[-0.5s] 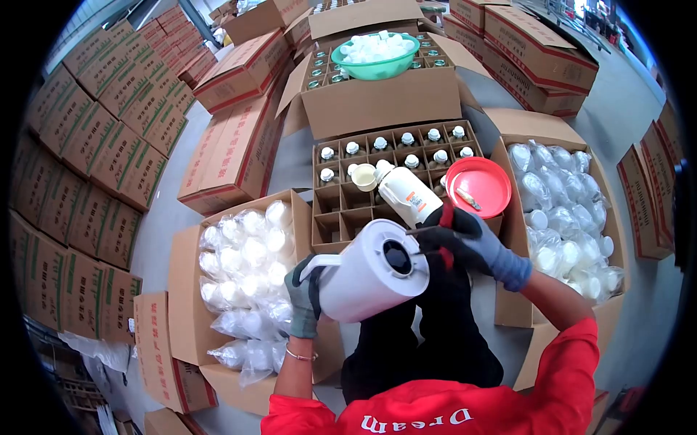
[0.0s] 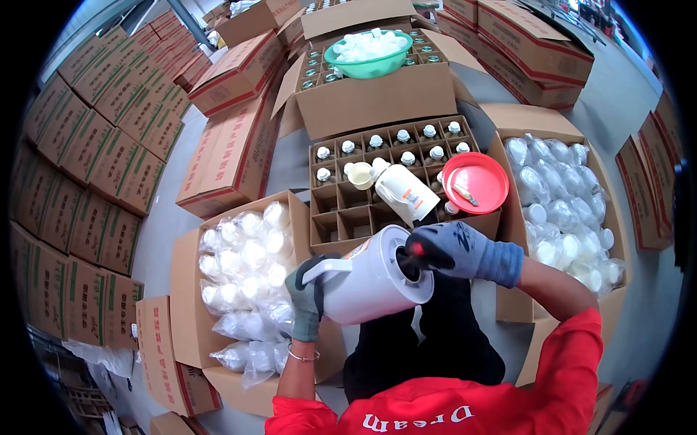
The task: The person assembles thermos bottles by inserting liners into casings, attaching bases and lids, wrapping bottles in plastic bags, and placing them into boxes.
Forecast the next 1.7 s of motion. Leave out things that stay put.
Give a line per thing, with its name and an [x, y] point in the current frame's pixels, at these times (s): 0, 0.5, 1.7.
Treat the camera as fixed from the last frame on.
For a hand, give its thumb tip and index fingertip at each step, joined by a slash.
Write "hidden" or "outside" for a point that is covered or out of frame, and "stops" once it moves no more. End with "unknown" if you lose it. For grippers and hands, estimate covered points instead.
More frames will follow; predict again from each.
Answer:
white thermos with handle: [370, 278] [366, 276] [435, 308]
red-handled pliers: [415, 250] [418, 270] [486, 196]
left hand: [319, 266]/[323, 262] [326, 264]/[327, 258] [412, 303]/[402, 274]
right hand: [422, 263]/[411, 247] [430, 266]/[408, 259] [519, 184]/[525, 177]

